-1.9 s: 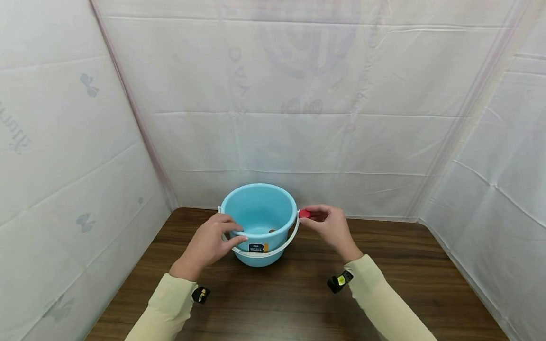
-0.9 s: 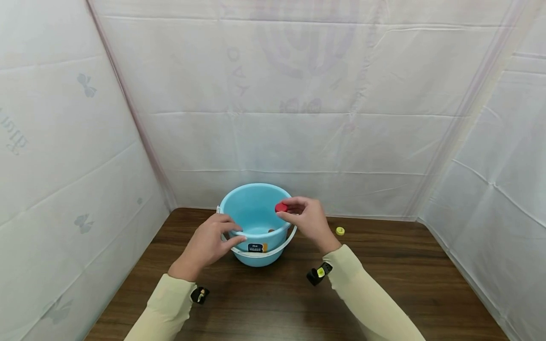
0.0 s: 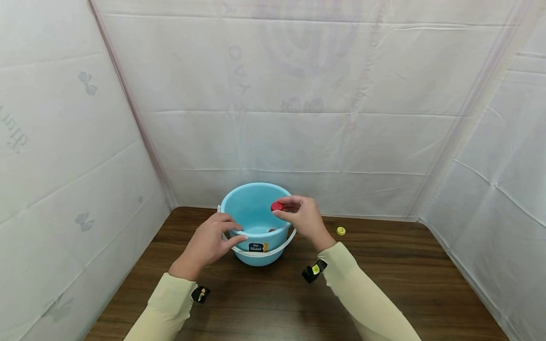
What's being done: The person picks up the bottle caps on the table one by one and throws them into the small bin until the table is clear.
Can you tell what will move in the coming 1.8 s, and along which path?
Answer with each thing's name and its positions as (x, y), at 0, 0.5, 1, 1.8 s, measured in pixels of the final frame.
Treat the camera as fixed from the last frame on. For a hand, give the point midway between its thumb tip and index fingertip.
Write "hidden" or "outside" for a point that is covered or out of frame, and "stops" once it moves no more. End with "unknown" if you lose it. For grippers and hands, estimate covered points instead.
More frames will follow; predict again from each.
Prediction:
red bottle cap: (276, 207) (249, 230) stops
right hand: (268, 208) (272, 206) (279, 206) (300, 204)

